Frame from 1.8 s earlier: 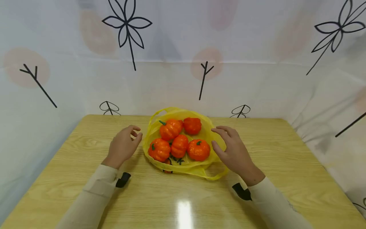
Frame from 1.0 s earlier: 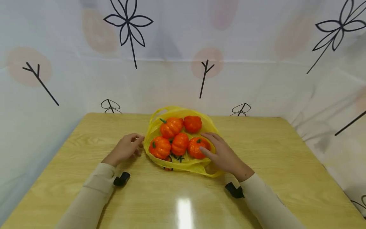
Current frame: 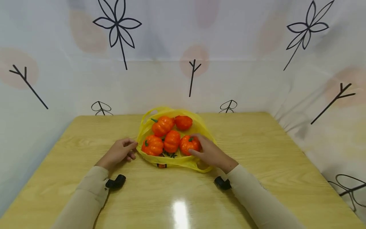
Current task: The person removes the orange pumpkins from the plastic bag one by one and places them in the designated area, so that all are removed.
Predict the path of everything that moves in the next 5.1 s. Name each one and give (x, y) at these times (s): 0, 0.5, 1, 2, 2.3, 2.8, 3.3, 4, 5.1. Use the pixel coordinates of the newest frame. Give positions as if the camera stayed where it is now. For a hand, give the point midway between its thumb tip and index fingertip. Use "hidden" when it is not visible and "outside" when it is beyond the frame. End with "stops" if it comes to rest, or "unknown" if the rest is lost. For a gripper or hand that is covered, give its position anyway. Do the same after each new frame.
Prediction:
small orange pumpkin: (190, 146) (190, 148) (190, 150) (200, 130) (206, 124) (216, 119) (221, 120) (224, 125) (222, 132)
right hand: (193, 144) (194, 145) (193, 149) (205, 130) (211, 125) (222, 119) (225, 119) (229, 123) (229, 128)

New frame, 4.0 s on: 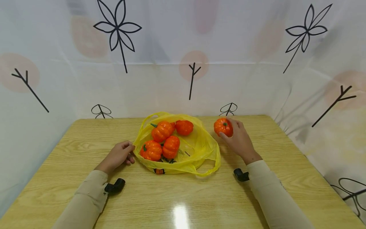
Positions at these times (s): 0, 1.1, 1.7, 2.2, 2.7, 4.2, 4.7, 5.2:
right hand: (229, 126) (229, 130) (227, 127) (220, 124) (206, 125) (173, 146) stops

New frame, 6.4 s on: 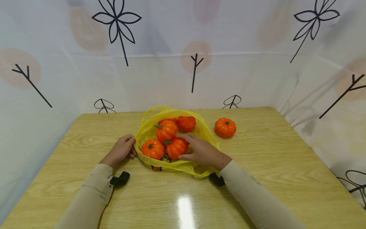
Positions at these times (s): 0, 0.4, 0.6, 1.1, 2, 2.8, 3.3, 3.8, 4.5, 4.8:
small orange pumpkin: (177, 148) (184, 147) (187, 145) (191, 140) (202, 123) (215, 114) (223, 111) (230, 112) (238, 114) (243, 115)
right hand: (182, 148) (189, 147) (192, 146) (197, 141) (210, 125) (222, 116) (230, 113) (236, 112) (245, 113) (250, 114)

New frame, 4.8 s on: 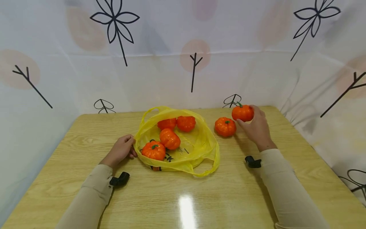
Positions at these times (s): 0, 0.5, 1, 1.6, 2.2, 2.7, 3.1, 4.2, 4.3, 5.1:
small orange pumpkin: (242, 114) (245, 118) (245, 122) stops
right hand: (250, 113) (253, 117) (252, 120) (252, 122) (254, 123) (254, 123) (245, 116) (189, 128) (185, 129) (174, 142)

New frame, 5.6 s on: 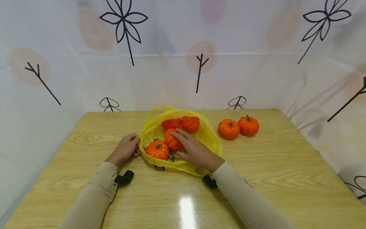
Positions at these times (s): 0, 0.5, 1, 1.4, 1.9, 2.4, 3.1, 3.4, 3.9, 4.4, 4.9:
small orange pumpkin: (174, 139) (176, 139) (179, 139) (181, 139) (181, 141) (183, 143) (186, 138) (187, 138) (184, 139) (191, 144) (197, 146)
right hand: (178, 143) (180, 140) (183, 139) (183, 140) (185, 142) (186, 146) (191, 139) (192, 139) (190, 141) (198, 146) (203, 147)

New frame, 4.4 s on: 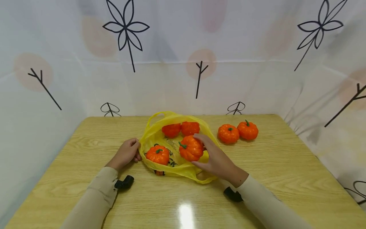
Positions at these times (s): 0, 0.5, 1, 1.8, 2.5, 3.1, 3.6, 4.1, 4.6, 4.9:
small orange pumpkin: (191, 148) (196, 151) (208, 142) (224, 138) (227, 142) stops
right hand: (198, 150) (203, 151) (216, 144) (227, 138) (231, 141) (232, 142) (235, 141) (235, 141) (232, 134) (220, 138)

